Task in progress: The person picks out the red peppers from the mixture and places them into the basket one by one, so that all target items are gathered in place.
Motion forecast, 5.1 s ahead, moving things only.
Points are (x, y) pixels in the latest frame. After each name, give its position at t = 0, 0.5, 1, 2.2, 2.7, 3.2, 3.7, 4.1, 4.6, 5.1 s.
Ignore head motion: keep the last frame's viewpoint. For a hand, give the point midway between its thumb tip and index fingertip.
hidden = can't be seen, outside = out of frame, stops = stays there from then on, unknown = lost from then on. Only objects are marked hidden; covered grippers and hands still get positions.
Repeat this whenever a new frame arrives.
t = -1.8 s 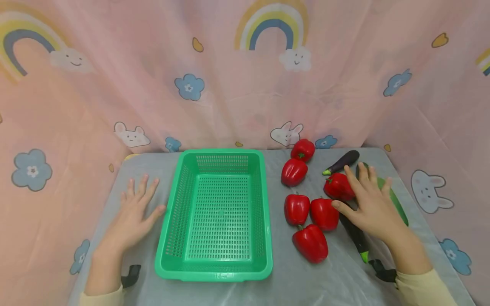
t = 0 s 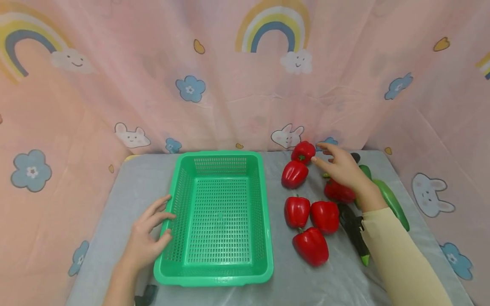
red bell pepper: (303, 152) (303, 152) (303, 152) (303, 153) (304, 150) (295, 146) (277, 141) (263, 143) (245, 141) (229, 144)
right hand: (323, 152) (320, 148) (318, 148) (314, 151) (314, 149) (306, 145) (290, 142) (277, 145) (258, 143) (242, 146)

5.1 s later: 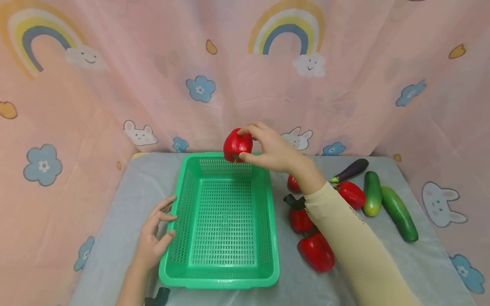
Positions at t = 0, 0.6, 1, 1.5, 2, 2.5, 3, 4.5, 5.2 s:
red bell pepper: (238, 145) (219, 151) (211, 156) (204, 166) (202, 172) (205, 180) stops
left hand: (187, 224) (187, 225) (187, 225) (186, 226) (187, 225) (187, 225) (187, 226) (187, 214) (187, 214)
right hand: (251, 147) (232, 151) (224, 156) (216, 167) (215, 173) (217, 181) (217, 185) (217, 171) (228, 158)

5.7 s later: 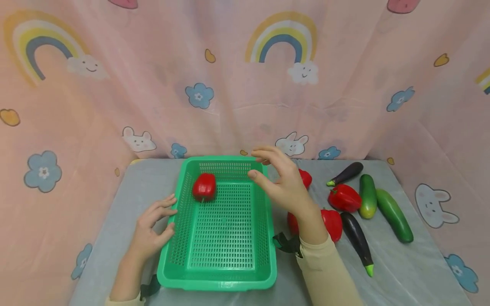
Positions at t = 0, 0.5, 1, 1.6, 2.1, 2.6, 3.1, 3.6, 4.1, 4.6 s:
red bell pepper: (345, 198) (345, 198) (345, 198) (345, 198) (345, 198) (342, 197) (343, 198) (344, 199) (344, 196) (344, 184)
right hand: (261, 165) (297, 162) (314, 163) (345, 162) (362, 173) (355, 187) unknown

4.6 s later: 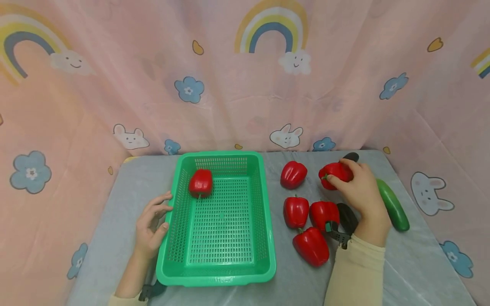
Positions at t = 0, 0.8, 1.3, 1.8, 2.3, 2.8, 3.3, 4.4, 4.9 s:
red bell pepper: (335, 175) (312, 161) (286, 159) (262, 159) (243, 158) (224, 159) (219, 163) (221, 181) (222, 182)
right hand: (344, 169) (321, 158) (297, 157) (271, 159) (251, 156) (237, 155) (228, 162) (229, 179) (230, 181)

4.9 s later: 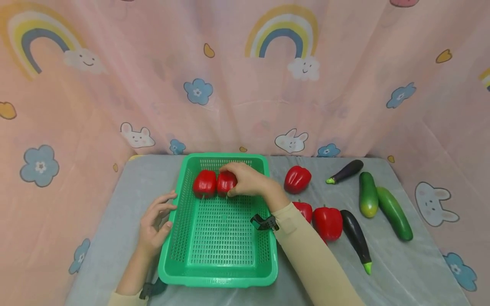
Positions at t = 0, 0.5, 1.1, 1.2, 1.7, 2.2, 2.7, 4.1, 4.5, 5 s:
right hand: (234, 182) (235, 181) (234, 180) (234, 180) (234, 174) (243, 172) (260, 170) (302, 163) (300, 167) (301, 176)

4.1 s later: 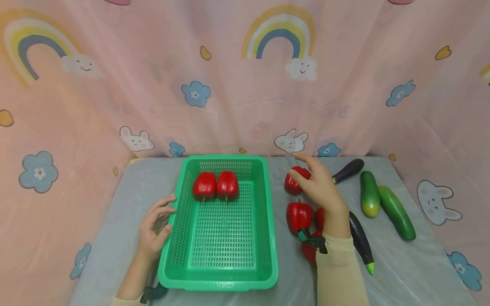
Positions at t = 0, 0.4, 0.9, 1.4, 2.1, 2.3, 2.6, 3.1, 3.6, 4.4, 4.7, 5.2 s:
red bell pepper: (296, 180) (296, 180) (295, 181) (295, 180) (294, 173) (291, 170) (284, 166) (266, 166) (251, 161) (223, 171) (212, 178) (199, 193)
right hand: (302, 163) (299, 167) (302, 176) (304, 176) (302, 170) (300, 167) (292, 166) (275, 166) (260, 162) (234, 170) (222, 177) (208, 190)

